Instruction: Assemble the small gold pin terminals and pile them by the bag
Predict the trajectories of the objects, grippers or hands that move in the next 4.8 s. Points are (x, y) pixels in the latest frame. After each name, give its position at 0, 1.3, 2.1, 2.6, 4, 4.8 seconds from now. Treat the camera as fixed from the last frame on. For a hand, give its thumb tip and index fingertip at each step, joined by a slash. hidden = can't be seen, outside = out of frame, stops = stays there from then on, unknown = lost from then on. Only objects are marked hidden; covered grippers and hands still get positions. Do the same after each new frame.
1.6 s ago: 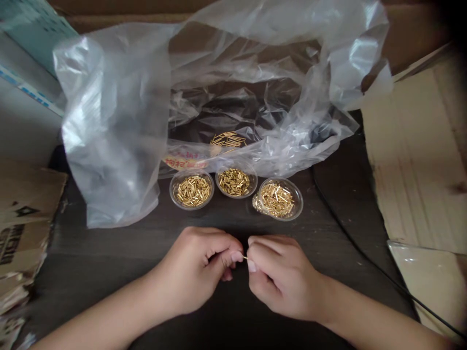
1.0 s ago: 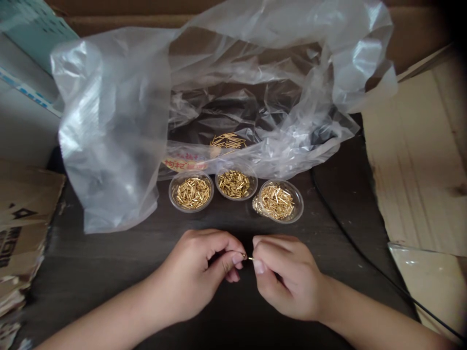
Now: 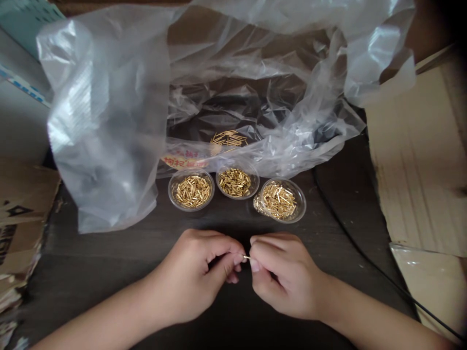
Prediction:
thin gold pin: (247, 258) (244, 262) (264, 263) (263, 254) (259, 250) (264, 249)
tiny gold terminal sleeve: (243, 257) hidden (254, 259) (260, 250) (256, 248) hidden
left hand: (241, 255)/(242, 275) (238, 255)/(244, 271) (261, 252)/(247, 278) (265, 238)/(242, 267) (262, 238)/(243, 268) (263, 244)/(253, 273)
right hand: (255, 259)/(269, 279) (255, 262)/(262, 279) (272, 263)/(290, 289) (270, 255)/(292, 281) (264, 251)/(282, 268) (264, 251)/(289, 274)

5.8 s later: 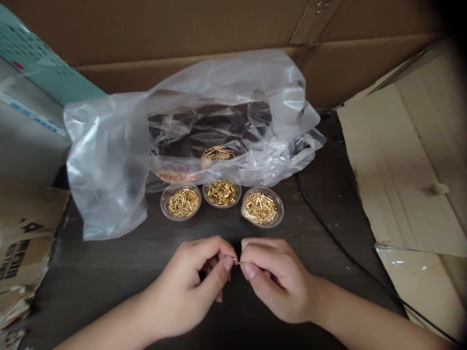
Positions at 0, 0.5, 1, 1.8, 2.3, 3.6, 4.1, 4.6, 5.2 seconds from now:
left hand: (233, 259)/(233, 276) (237, 264)/(242, 281) (239, 262)/(243, 282) (238, 263)/(240, 283) (236, 260)/(236, 282) (222, 268)/(241, 265) (222, 266)/(242, 270) (231, 261)/(239, 278) (232, 261)/(239, 277)
right hand: (246, 267)/(260, 285) (248, 269)/(256, 287) (250, 269)/(259, 288) (251, 272)/(262, 288) (247, 266)/(258, 281) (251, 270)/(266, 287) (250, 270)/(267, 286) (246, 265)/(254, 288) (243, 263)/(249, 285)

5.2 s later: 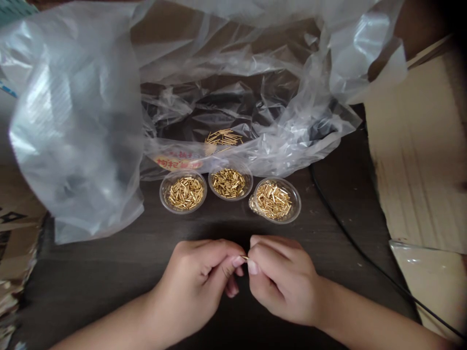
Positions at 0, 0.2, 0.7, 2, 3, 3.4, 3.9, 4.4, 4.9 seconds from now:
thin gold pin: (246, 259) (246, 259) (251, 265) (250, 255) (242, 243) (241, 245) (239, 251) (237, 257) (241, 260)
tiny gold terminal sleeve: (242, 257) (242, 258) hidden hidden (220, 246) hidden hidden hidden hidden
left hand: (239, 257)/(246, 274) (240, 257)/(247, 274) (244, 262)/(244, 282) (225, 245)/(244, 227) (212, 252)/(215, 252) (214, 246)/(218, 253) (234, 251)/(241, 257) (231, 255)/(246, 251) (232, 264)/(235, 267)
right hand: (252, 260)/(259, 284) (253, 261)/(265, 284) (255, 264)/(273, 286) (256, 255)/(259, 274) (251, 246)/(251, 263) (251, 247)/(253, 264) (244, 261)/(245, 274) (242, 259)/(245, 270) (240, 268)/(248, 276)

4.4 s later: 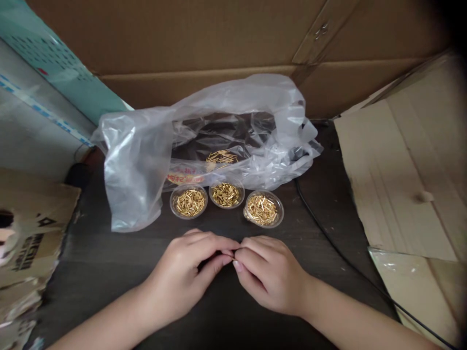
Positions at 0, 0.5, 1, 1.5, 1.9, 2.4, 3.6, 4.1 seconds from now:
thin gold pin: (234, 259) (237, 261) (241, 263) (245, 265) (243, 264) (241, 261) stops
left hand: (229, 254)/(241, 250) (230, 265)/(233, 266) (231, 264)/(234, 271) (239, 263)/(237, 274) (241, 261)/(238, 274) (239, 258)/(236, 275) (237, 262)/(235, 282) (235, 257)/(232, 277)
right hand: (239, 260)/(241, 271) (237, 269)/(244, 278) (239, 268)/(247, 279) (251, 267)/(256, 283) (250, 266)/(262, 283) (247, 263)/(261, 281) (247, 266)/(261, 284) (247, 265)/(254, 288)

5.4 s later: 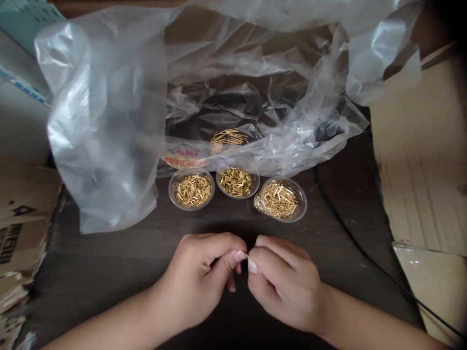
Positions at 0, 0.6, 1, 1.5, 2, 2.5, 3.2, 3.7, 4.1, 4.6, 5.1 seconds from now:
left hand: (243, 251)/(246, 271) (243, 257)/(249, 267) (244, 263)/(252, 269) (237, 258)/(252, 260) (238, 265)/(251, 268) (233, 264)/(247, 272) (235, 261)/(244, 274) (232, 260)/(242, 273) (231, 258)/(240, 275) (229, 260)/(239, 277) (229, 260)/(237, 278)
right hand: (255, 259)/(256, 282) (258, 259)/(263, 282) (258, 263)/(263, 286) (259, 261)/(274, 286) (261, 262)/(275, 285) (260, 264)/(279, 282) (261, 265)/(277, 278) (257, 260)/(265, 281) (259, 263)/(259, 280) (261, 268)/(260, 282) (258, 264)/(260, 280)

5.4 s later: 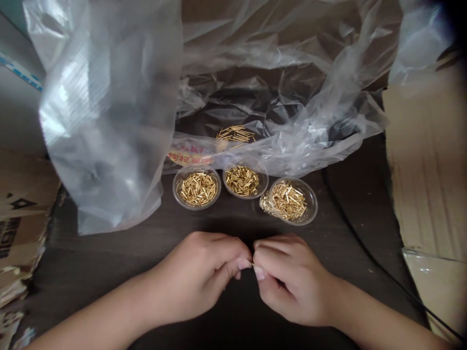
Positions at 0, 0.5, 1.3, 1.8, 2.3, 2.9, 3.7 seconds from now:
thin gold pin: (252, 263) (263, 263) (284, 262) (282, 263) (277, 261) (275, 258) (272, 255)
left hand: (243, 259)/(244, 277) (258, 280)/(253, 298) (289, 253)/(262, 289) (287, 252)/(260, 284) (283, 247)/(257, 279) (278, 244)/(256, 277) (276, 240)/(259, 275)
right hand: (262, 265)/(271, 284) (271, 280)/(286, 305) (291, 265)/(316, 289) (288, 264)/(310, 281) (285, 265)/(308, 284) (284, 264)/(304, 289) (278, 261)/(286, 285)

